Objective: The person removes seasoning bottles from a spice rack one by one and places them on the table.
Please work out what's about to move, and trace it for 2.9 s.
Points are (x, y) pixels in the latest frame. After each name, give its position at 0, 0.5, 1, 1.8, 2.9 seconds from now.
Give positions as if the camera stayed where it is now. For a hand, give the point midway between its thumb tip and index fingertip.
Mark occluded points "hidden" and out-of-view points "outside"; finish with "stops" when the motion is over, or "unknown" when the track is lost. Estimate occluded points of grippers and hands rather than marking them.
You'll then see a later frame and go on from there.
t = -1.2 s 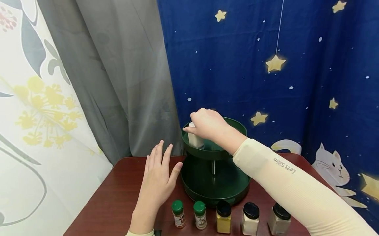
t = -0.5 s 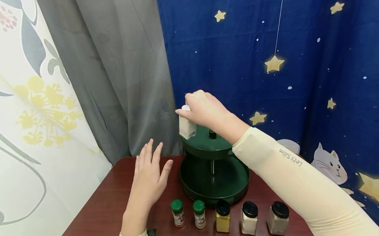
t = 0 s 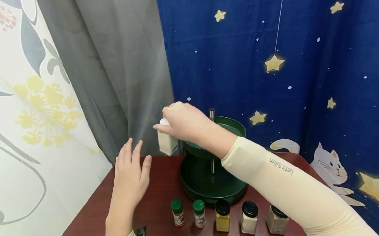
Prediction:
white-capped square seasoning bottle: (168, 140) (159, 169) (155, 190) (154, 215) (154, 218)
left hand: (142, 149) (134, 148) (137, 147) (144, 149) (146, 151)
right hand: (157, 124) (148, 155) (143, 180) (138, 206) (142, 212)

